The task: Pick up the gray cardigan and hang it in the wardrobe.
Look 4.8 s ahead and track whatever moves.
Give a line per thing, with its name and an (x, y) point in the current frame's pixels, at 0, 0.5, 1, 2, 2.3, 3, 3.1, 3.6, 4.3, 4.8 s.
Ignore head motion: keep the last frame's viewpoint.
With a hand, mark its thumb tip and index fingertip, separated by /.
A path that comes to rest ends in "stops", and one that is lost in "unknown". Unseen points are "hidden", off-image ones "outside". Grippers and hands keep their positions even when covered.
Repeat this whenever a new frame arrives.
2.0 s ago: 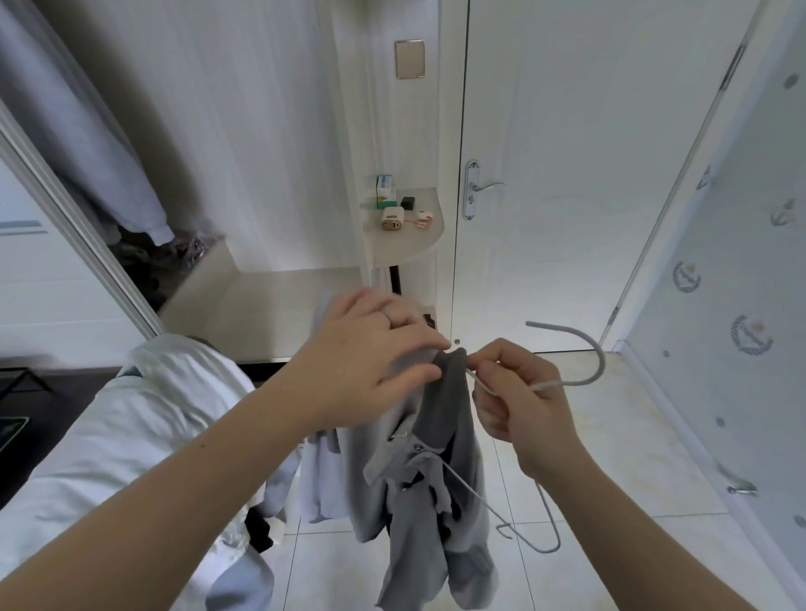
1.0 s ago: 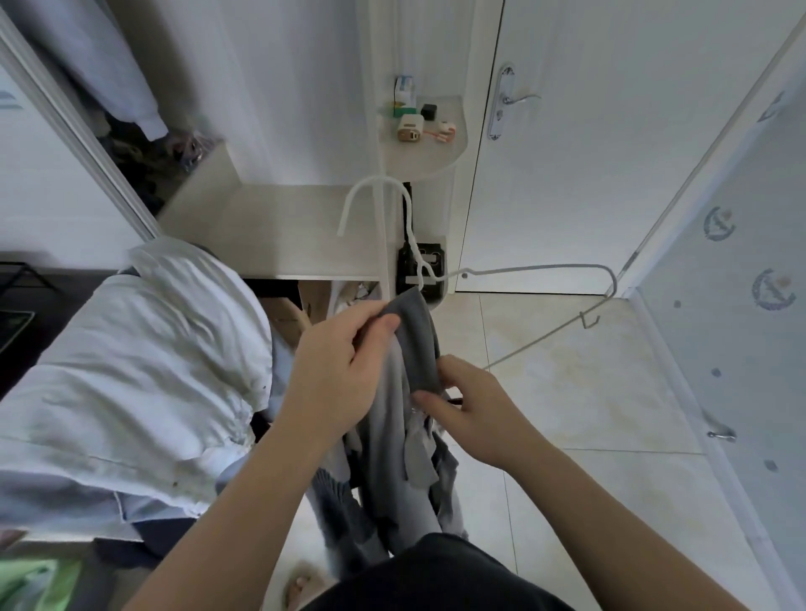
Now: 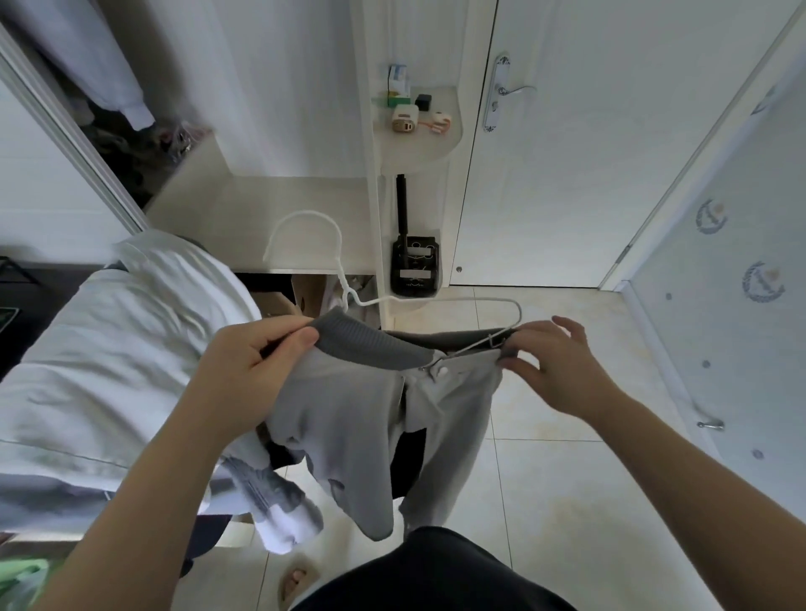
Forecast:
gray cardigan: (371, 422) (392, 410) (420, 410) (420, 366) (416, 365) (380, 357) (378, 358) (384, 360) (364, 342) (318, 252)
white wire hanger: (365, 315) (414, 335) (451, 304) (470, 248) (465, 247) (397, 217) (391, 213) (388, 210) (360, 164) (291, 44)
left hand: (310, 332)/(336, 329) (372, 343)/(374, 360) (412, 320)/(418, 326) (359, 244)/(380, 241) (347, 226)/(359, 236) (295, 188)/(301, 192) (291, 183)/(298, 184) (322, 218)/(293, 244) (293, 164)/(267, 202) (245, 79)/(240, 69)
right hand: (503, 360)/(504, 362) (496, 294)/(506, 301) (451, 326)/(492, 329) (478, 233)/(475, 258) (471, 231)/(477, 258) (486, 281)/(480, 286) (500, 276)/(491, 282) (530, 229)/(519, 240) (479, 217)/(485, 246) (386, 110)/(367, 136)

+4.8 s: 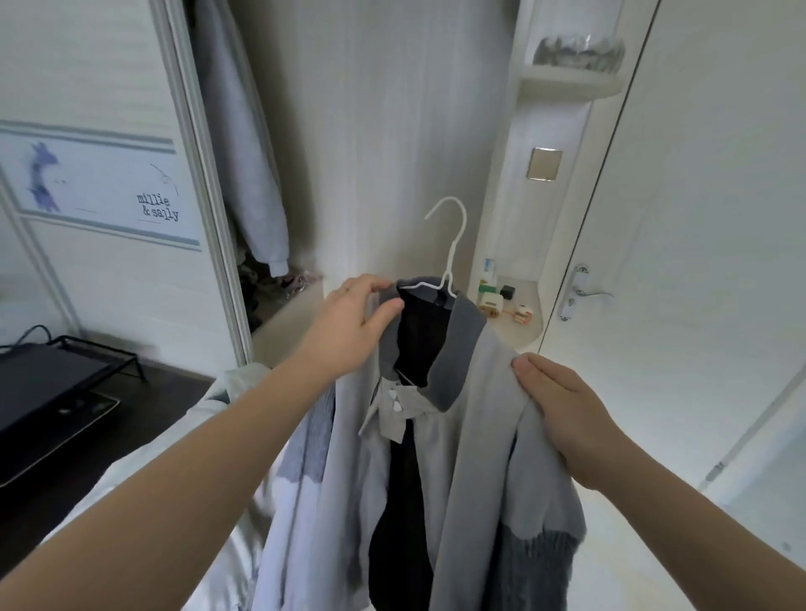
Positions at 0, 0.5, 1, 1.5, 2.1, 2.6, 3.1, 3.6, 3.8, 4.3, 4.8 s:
gray cardigan: (422, 460) (387, 304) (342, 197) (340, 85) (346, 68) (322, 74) (275, 70) (244, 71) (238, 75) (258, 64) hidden
white wire hanger: (441, 290) (360, 138) (343, 2) outside outside outside outside outside outside outside hidden
left hand: (396, 301)/(391, 289) (372, 215)/(367, 220) (349, 145)/(327, 129) (318, 48)/(314, 37) (325, 27)/(326, 18) (295, 30)/(294, 20) (232, 38)/(236, 23) (227, 36)/(229, 4) (218, 40)/(225, 10) (193, 7)/outside outside
right hand: (512, 355)/(493, 374) (393, 189)/(383, 207) (341, 50)/(339, 60) outside outside outside outside outside outside outside outside

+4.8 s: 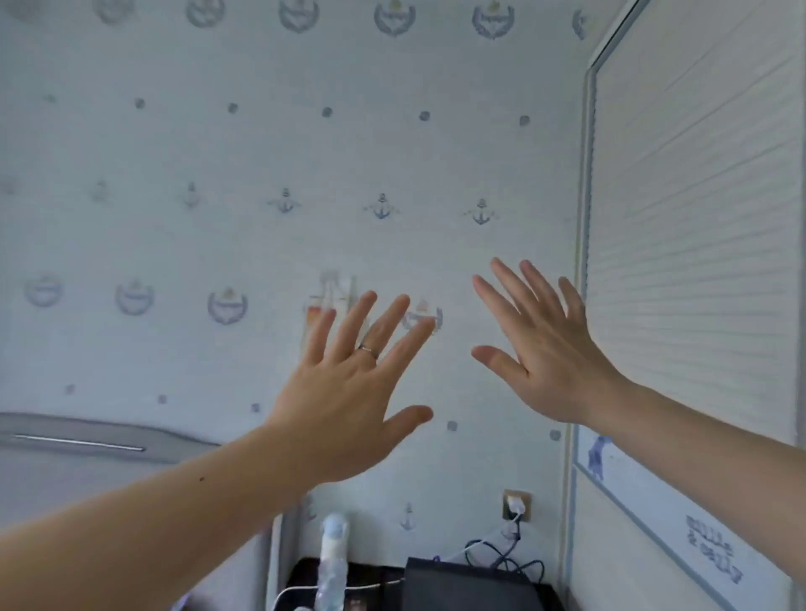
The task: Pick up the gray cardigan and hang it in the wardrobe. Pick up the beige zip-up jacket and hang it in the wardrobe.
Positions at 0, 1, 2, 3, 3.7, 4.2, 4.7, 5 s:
left hand: (433, 404)/(425, 307) outside unknown
right hand: (481, 342)/(480, 279) outside unknown

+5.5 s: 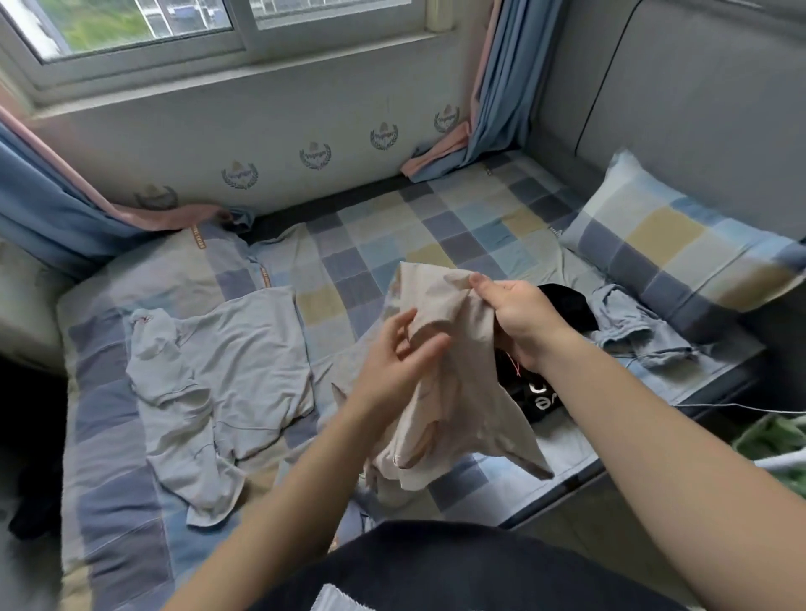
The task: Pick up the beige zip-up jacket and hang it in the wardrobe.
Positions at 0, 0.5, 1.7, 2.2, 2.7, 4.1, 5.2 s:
beige zip-up jacket: (447, 378) (452, 374) (445, 384) (448, 419) (437, 423) (440, 426) (436, 432)
left hand: (450, 337)/(425, 311) (437, 337)/(449, 338) (435, 313)/(403, 289) (427, 327)/(432, 323) (389, 302)/(386, 304) (397, 336)/(384, 367) (425, 388)/(451, 398)
right hand: (470, 277)/(464, 304) (486, 271)/(470, 272) (497, 299)/(485, 306) (468, 346)/(475, 323) (473, 386)/(475, 405) (528, 358)/(517, 362) (474, 389)/(467, 442)

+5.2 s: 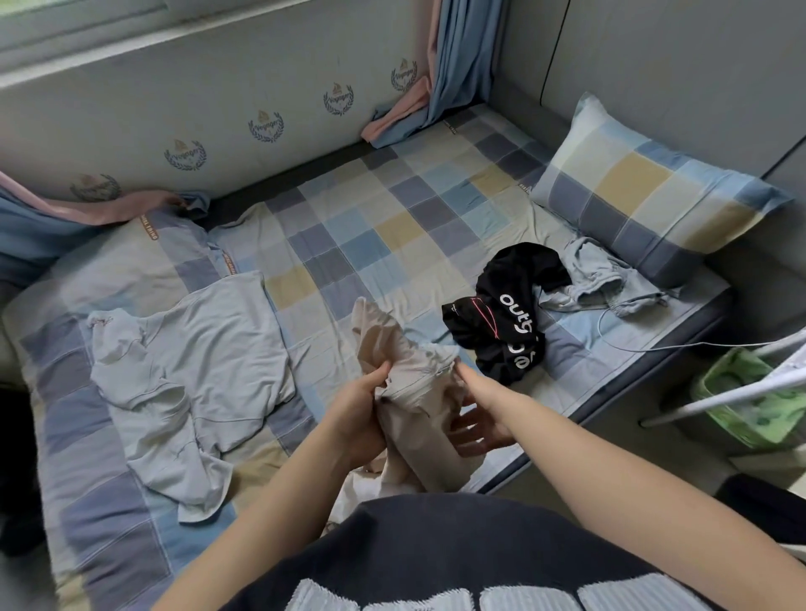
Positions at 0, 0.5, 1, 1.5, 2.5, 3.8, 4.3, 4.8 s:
beige zip-up jacket: (409, 409) (410, 390) (439, 385) (461, 426) outside hidden hidden hidden
left hand: (394, 366)/(422, 373) (390, 395)/(391, 409) (416, 334)/(406, 377) (378, 425)/(399, 401) (583, 468)/(620, 464) unknown
right hand: (447, 360)/(444, 413) (476, 338)/(460, 331) (499, 329)/(461, 321) (542, 405)/(543, 386) outside unknown

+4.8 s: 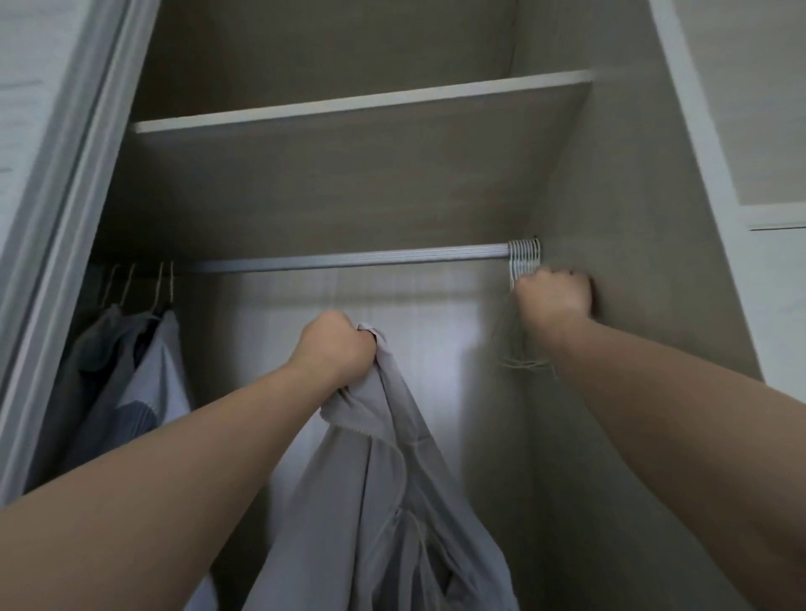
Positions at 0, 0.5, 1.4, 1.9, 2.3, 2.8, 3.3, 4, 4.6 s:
beige zip-up jacket: (378, 491) (353, 499) outside hidden hidden hidden hidden hidden hidden
white wire hanger: hidden (504, 289) outside hidden hidden hidden hidden hidden hidden
left hand: (354, 330)/(349, 352) (331, 318)/(323, 343) (413, 494)/(408, 541) outside unknown
right hand: (540, 288)/(532, 283) (542, 269)/(538, 262) outside unknown

